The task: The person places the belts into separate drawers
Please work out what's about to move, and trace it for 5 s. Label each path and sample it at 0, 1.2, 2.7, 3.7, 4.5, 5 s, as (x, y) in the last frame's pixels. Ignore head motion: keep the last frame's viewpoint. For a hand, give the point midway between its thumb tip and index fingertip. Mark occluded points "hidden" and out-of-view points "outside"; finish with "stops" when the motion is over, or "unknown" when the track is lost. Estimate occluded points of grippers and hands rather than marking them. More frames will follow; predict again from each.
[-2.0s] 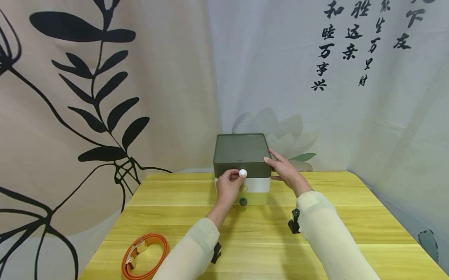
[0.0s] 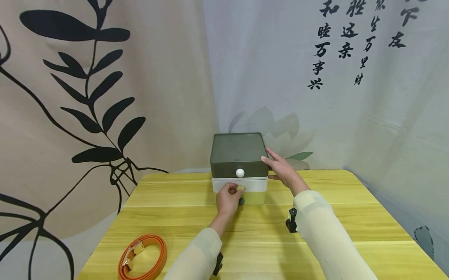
white drawer with yellow knob: (241, 185) (241, 190) (241, 196) (242, 199) stops
left hand: (236, 189) (238, 198) (238, 209) (239, 215) (240, 218) (241, 219)

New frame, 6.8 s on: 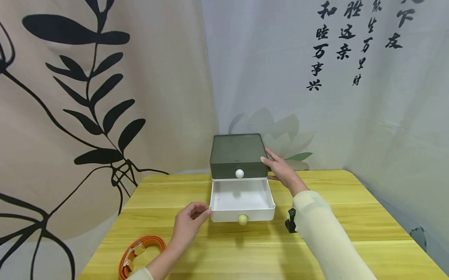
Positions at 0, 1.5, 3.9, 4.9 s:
coiled orange belt: (142, 257) (142, 257) (150, 256) (155, 244)
left hand: (205, 208) (139, 231) (132, 264) (140, 257)

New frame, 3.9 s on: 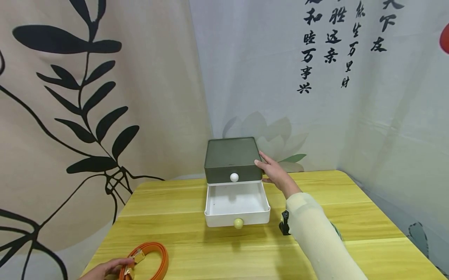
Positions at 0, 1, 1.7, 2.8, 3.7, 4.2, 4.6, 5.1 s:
coiled orange belt: (144, 263) (149, 250) (158, 225) (173, 209) (195, 200) (211, 198) (222, 199) (233, 201)
left hand: (126, 272) (134, 264) (144, 238) (157, 218) (179, 209) (194, 206) (205, 206) (216, 207)

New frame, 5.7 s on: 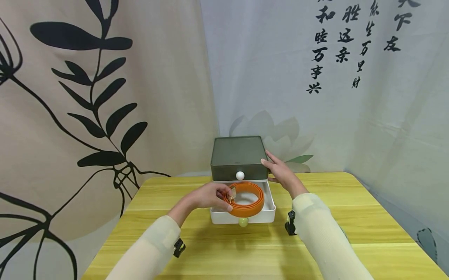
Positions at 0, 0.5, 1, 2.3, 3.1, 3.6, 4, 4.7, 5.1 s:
left hand: (228, 204) (230, 202) (231, 200) (235, 206) (237, 201) (237, 199) (237, 200) (238, 207) (236, 211)

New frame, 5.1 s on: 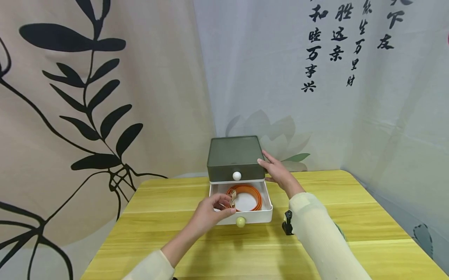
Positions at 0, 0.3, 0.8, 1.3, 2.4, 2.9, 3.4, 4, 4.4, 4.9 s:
white drawer with yellow knob: (240, 205) (240, 205) (240, 205) (240, 205) (240, 204) (240, 203) (239, 201) (239, 198) (238, 195) (237, 194)
left hand: (230, 206) (229, 210) (230, 216) (234, 222) (237, 222) (237, 221) (237, 217) (235, 210) (235, 206) (234, 202)

